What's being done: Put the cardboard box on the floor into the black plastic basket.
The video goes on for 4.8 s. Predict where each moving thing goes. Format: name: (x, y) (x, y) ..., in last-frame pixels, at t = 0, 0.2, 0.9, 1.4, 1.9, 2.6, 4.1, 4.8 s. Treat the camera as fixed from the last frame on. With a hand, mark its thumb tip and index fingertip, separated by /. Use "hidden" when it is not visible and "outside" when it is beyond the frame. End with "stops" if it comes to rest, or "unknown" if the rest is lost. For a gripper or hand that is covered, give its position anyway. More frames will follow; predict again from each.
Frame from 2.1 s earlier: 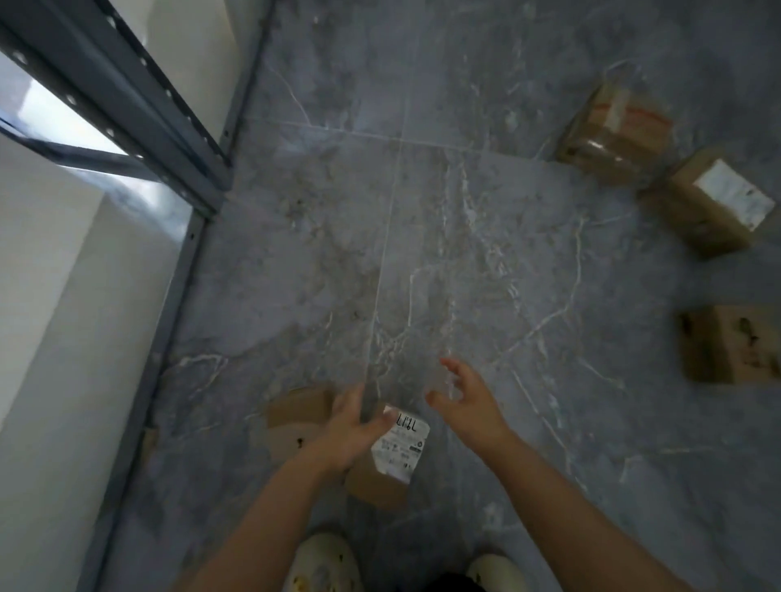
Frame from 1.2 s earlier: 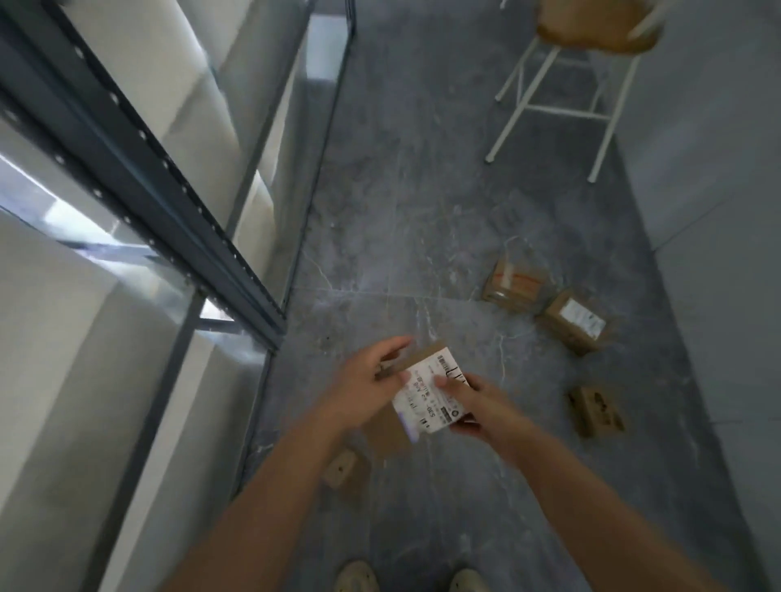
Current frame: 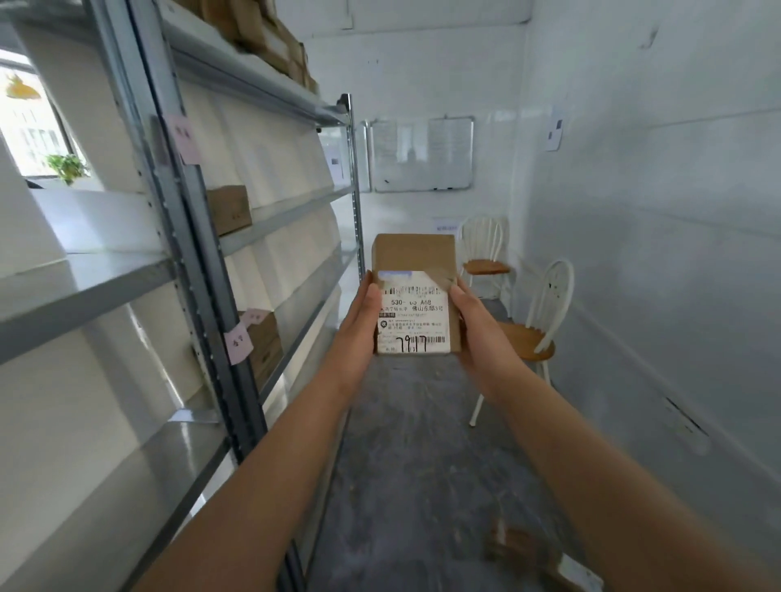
small cardboard box with label marked 7917: (415, 294) (380, 282) (180, 338) hidden hidden hidden hidden hidden
left hand: (383, 284)/(392, 271) (342, 276)/(348, 250) (104, 346)/(88, 330) unknown
right hand: (446, 285)/(432, 269) (413, 271)/(400, 252) (227, 300)/(195, 297) unknown

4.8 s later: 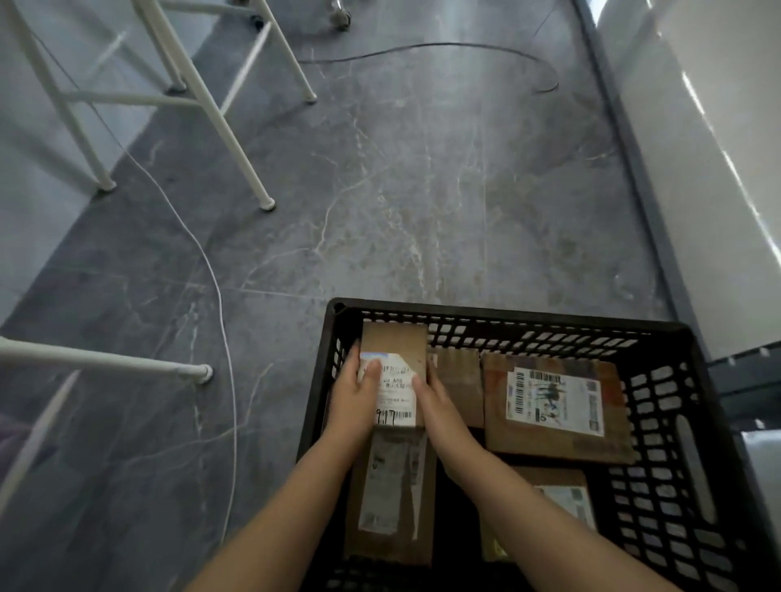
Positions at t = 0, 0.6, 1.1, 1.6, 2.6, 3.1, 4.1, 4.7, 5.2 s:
small cardboard box with label marked 7917: (393, 375) (409, 354) (409, 354) hidden hidden hidden hidden hidden hidden
left hand: (377, 363)/(368, 343) (386, 337)/(389, 318) unknown
right hand: (411, 373)/(421, 352) (458, 338)/(465, 317) unknown

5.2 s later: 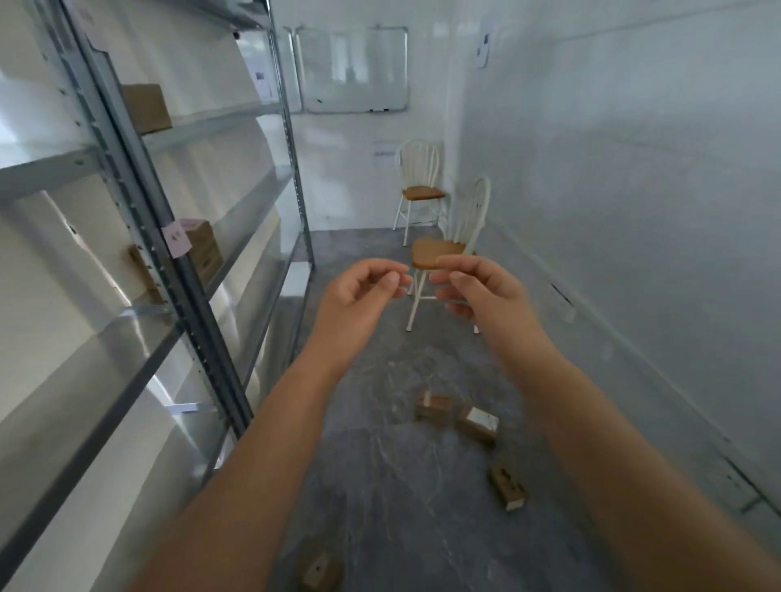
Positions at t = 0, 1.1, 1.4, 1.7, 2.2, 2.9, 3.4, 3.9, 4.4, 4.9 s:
small cardboard box with torn white and yellow label: (321, 571) (321, 571) (321, 571) (321, 571) (306, 530) (280, 284) (262, 206) (226, 198) (158, 204) (16, 367)
left hand: (393, 274)/(407, 270) (280, 412)/(285, 409) (290, 500)/(292, 498) (296, 550)/(281, 561) (284, 521)/(285, 530) (269, 292)/(255, 280) (228, 195)/(239, 191) (180, 182)/(179, 169) (101, 191)/(71, 173) outside
right hand: (452, 270)/(438, 260) (331, 393)/(325, 390) (329, 475)/(324, 473) (327, 524)/(323, 523) (310, 515)/(308, 511) (299, 264)/(285, 271) (287, 213)/(283, 180) (254, 178)/(244, 156) (174, 178)/(153, 152) outside

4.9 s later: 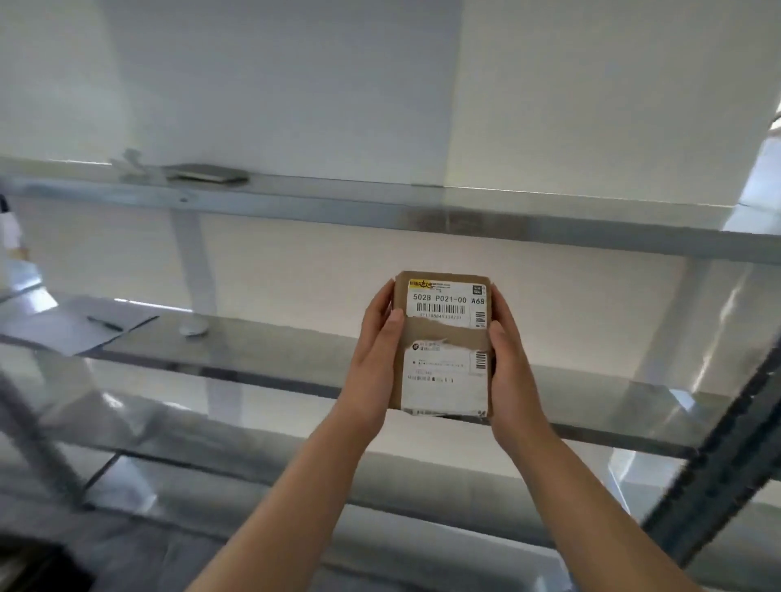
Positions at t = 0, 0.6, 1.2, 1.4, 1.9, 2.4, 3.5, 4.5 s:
small cardboard box with torn white and yellow label: (443, 344) outside outside outside outside outside outside outside
left hand: (398, 306)/(399, 280) outside outside outside outside outside outside outside
right hand: (490, 314)/(482, 282) (38, 315)/(58, 275) outside outside outside outside outside outside

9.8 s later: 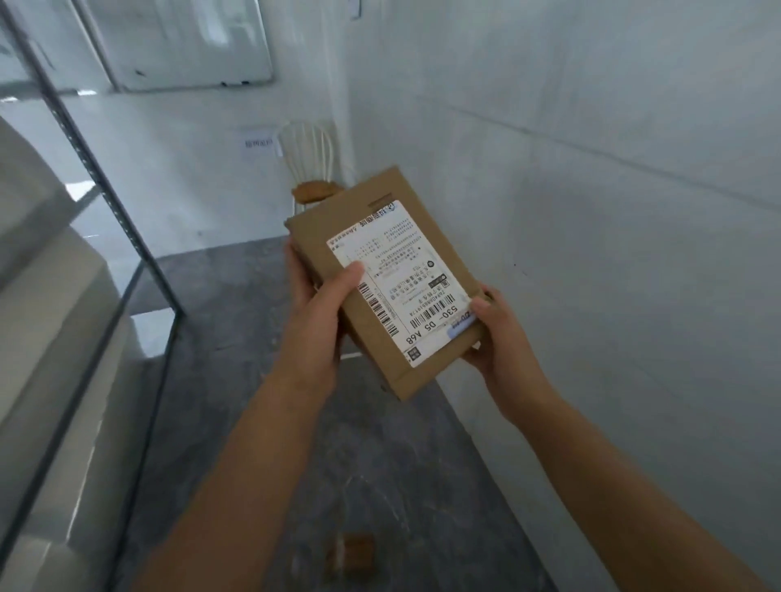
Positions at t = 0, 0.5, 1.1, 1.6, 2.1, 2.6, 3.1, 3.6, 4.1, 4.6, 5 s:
flat cardboard box with white 530-D5 label: (389, 282) (320, 252) (312, 525) outside hidden hidden hidden hidden hidden hidden hidden
left hand: (360, 271)/(323, 227) (269, 211)/(244, 162) (303, 486)/(307, 306) outside unknown
right hand: (465, 307)/(451, 291) (409, 313)/(401, 233) (353, 409)/(278, 270) (78, 433)/(70, 310) unknown

